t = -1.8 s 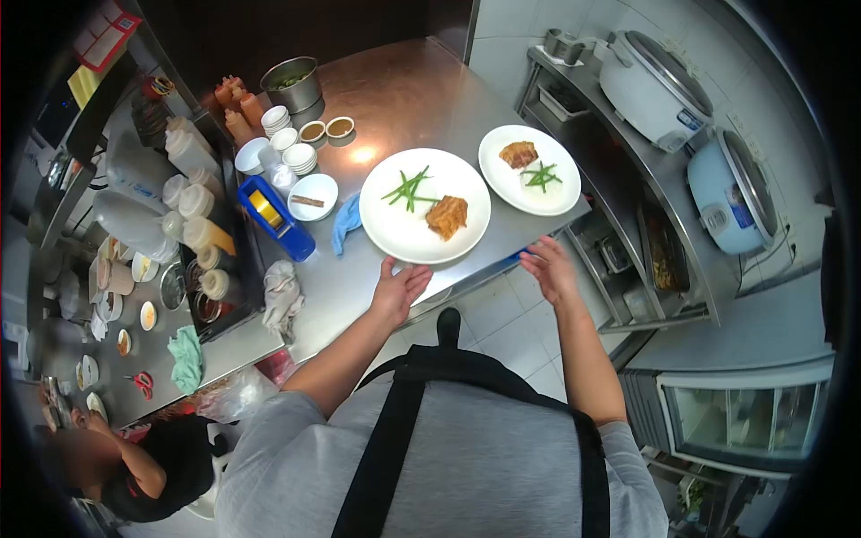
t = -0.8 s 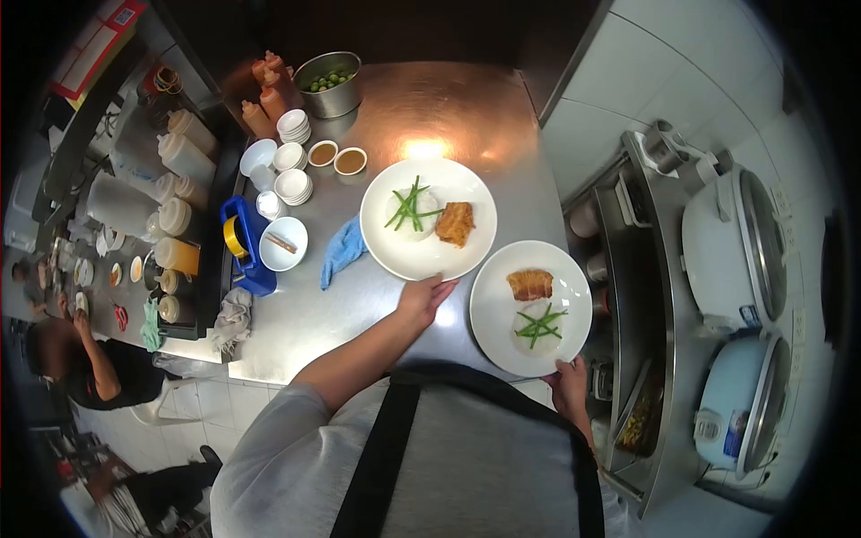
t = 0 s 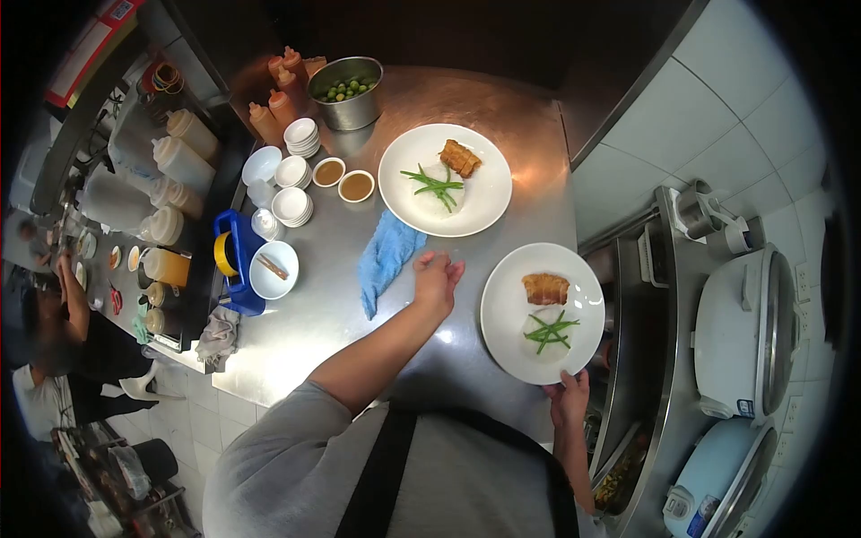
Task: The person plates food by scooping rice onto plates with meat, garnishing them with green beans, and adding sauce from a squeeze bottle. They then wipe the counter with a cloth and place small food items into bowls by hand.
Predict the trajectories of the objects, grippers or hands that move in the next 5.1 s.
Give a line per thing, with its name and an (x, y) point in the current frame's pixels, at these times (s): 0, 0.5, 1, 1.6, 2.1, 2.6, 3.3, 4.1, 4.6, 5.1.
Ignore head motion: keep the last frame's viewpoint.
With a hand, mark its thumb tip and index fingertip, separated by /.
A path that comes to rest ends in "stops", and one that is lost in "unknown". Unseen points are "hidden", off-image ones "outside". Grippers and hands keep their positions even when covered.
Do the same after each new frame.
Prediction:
white plate with pork, rice and green beans: (445, 179) (440, 151) (424, 127) stops
white plate with pork, rice and green beans: (542, 313) (541, 262) (527, 190) (518, 187) stops
blue cloth: (387, 256) (387, 256) (391, 210) (419, 389) (285, 437) (189, 391) (195, 358) (209, 351) (222, 350) (231, 347)
large squeeze bottle of dark sauce: (172, 227) (172, 227) (172, 227) (172, 227) (172, 227) (172, 227) (172, 227) (173, 226) (161, 160) (438, 118)
left hand: (444, 250)/(439, 246) (464, 191)/(473, 187) (448, 200)/(445, 182) (419, 397)/(434, 373) (323, 419)/(319, 399) (225, 399)/(219, 380) (252, 391)/(244, 361) stops
right hand: (565, 371)/(570, 361) (568, 317)/(571, 308) (556, 235)/(557, 231) (432, 381)/(419, 358) (344, 386)/(329, 374) (247, 371)/(242, 355) (160, 224)/(145, 191) (173, 253)/(173, 208) (140, 178)/(163, 120) (408, 113)/(455, 84)

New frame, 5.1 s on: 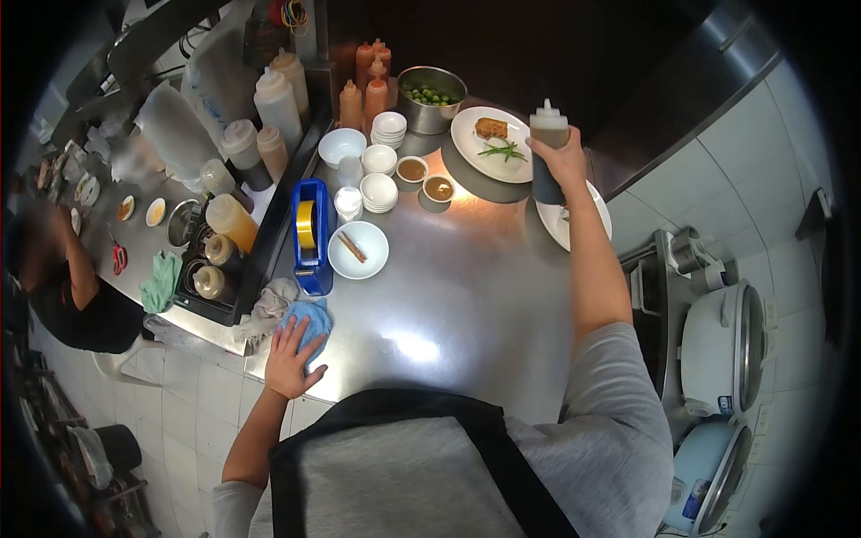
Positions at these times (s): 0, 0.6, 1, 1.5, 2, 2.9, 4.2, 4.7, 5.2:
large squeeze bottle of dark sauce: (548, 151) (534, 169) (532, 162) (551, 156) (617, 227) (602, 232) (238, 137) (248, 180) (246, 182)
right hand: (531, 141)/(563, 128) (524, 178)/(545, 154) (526, 174)/(542, 147) (535, 145)/(557, 138) (604, 222)/(625, 213) (592, 243)/(616, 223) (210, 167)/(238, 115) (227, 192)/(238, 152) (243, 257)/(253, 225)

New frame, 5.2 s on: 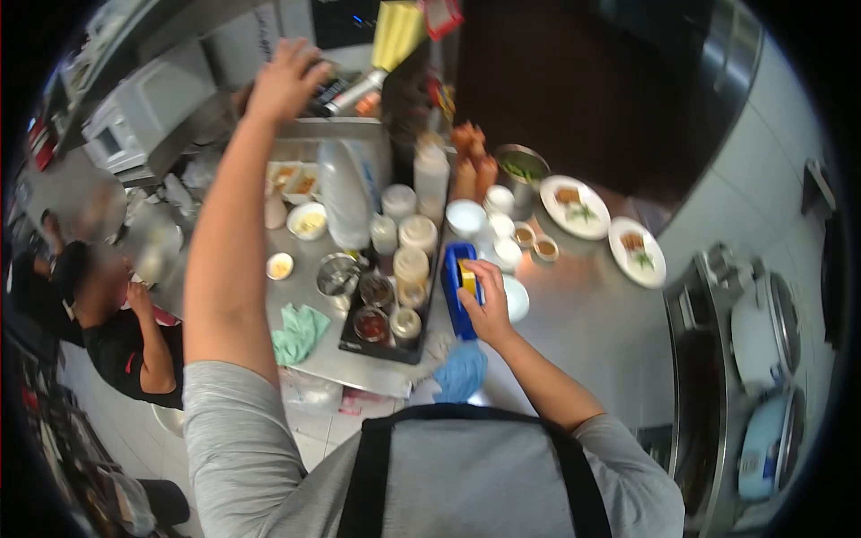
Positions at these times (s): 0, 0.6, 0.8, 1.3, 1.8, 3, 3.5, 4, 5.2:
pale blue bowl: (513, 299) (513, 299) (513, 299) (513, 299) (513, 299) (513, 274) (461, 219) stops
brown wafer stick: (495, 297) (495, 297) (493, 290) (528, 262) (465, 218) stops
green cloth: (299, 334) (299, 334) (299, 334) (299, 334) (299, 334) (299, 334) (299, 334) (299, 334) (324, 346)
left hand: (325, 71)/(314, 48) (298, 265)/(259, 235) (301, 383)/(267, 365) (398, 524)/(382, 516) (404, 487)/(391, 478) (389, 498)/(379, 492) (392, 503)/(380, 501) (397, 509)/(383, 506) (310, 364)/(322, 352)
right hand: (460, 293)/(469, 266) (522, 310)/(523, 307) (497, 292)/(503, 279) (531, 273)/(529, 257) (502, 236)/(504, 230) (532, 282)/(525, 271) (463, 216)/(463, 213) (484, 203)/(484, 188) (454, 384)/(450, 376)

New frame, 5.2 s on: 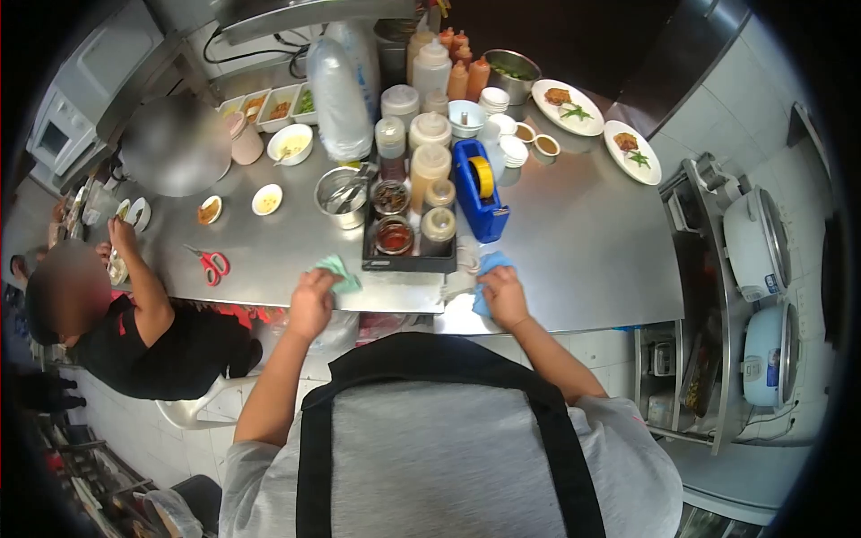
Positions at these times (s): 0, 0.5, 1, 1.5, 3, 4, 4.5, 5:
blue cloth: (491, 276) (510, 268) stops
golden fried food piece: (210, 210) (210, 210) (211, 209) (214, 209) (220, 204) (243, 196) stops
left hand: (328, 298)/(340, 281) (270, 249)/(265, 230) (202, 215)/(193, 224) (206, 213)/(204, 212) (220, 208)/(219, 204) (200, 202)/(201, 191) (242, 201)/(228, 197) (244, 197)/(232, 195)
right hand: (486, 289)/(481, 281) (522, 265)/(521, 245) (533, 281)/(542, 267) stops

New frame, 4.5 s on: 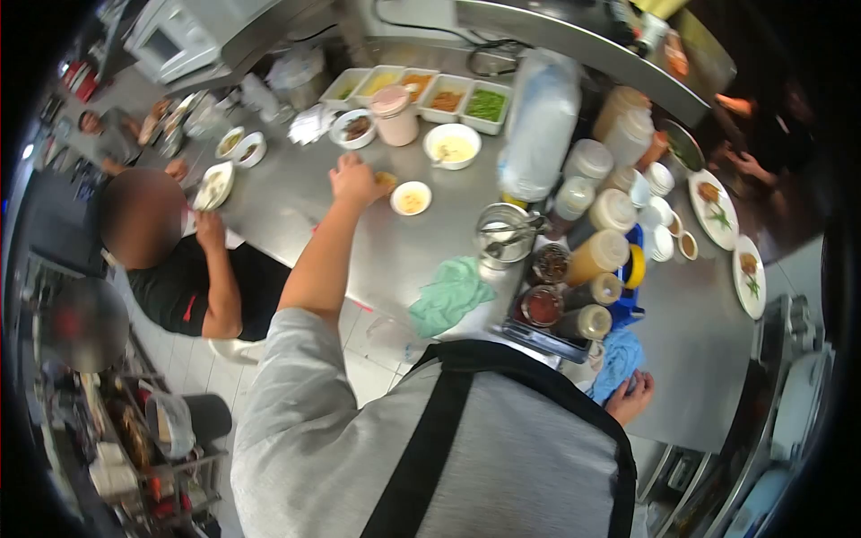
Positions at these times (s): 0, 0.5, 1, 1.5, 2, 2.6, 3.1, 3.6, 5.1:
golden fried food piece: (385, 180) (386, 179) (393, 179) (410, 197) (417, 199) (418, 198) (415, 192) (412, 185) (415, 197)
left hand: (382, 189)/(366, 178) (385, 185)/(371, 177) (385, 183)/(378, 177) (403, 198)/(401, 189) (411, 205)/(408, 196) (411, 206)/(414, 194) (414, 195)/(414, 188) (413, 190)/(413, 177) (402, 207)/(405, 197)

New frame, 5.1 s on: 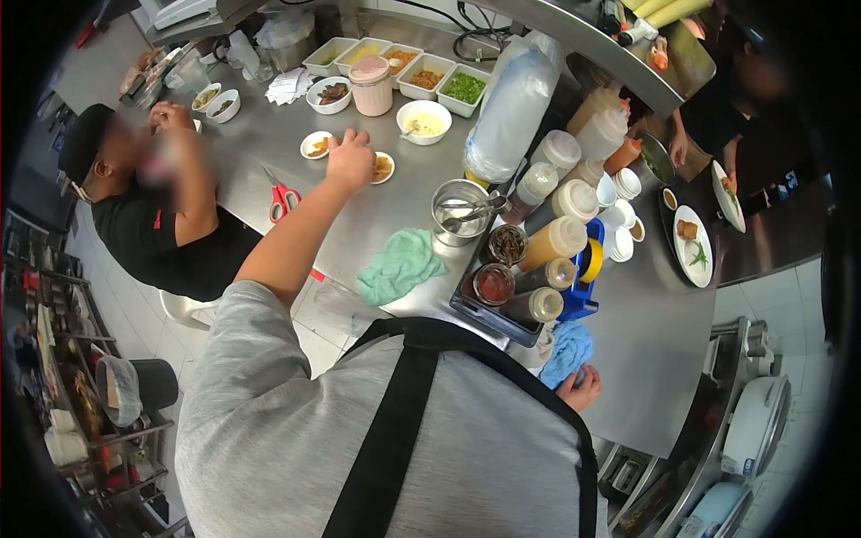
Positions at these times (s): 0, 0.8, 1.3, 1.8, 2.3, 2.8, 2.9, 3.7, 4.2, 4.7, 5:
left hand: (365, 174)/(370, 165) (373, 184)/(370, 172) (386, 184)/(382, 173) (365, 182)/(359, 171) (361, 171)/(359, 158) (357, 171)/(360, 163) (356, 169)/(359, 160) (363, 167)/(362, 155) (368, 155)/(365, 140) (360, 165)/(362, 151) (361, 168)/(364, 154)

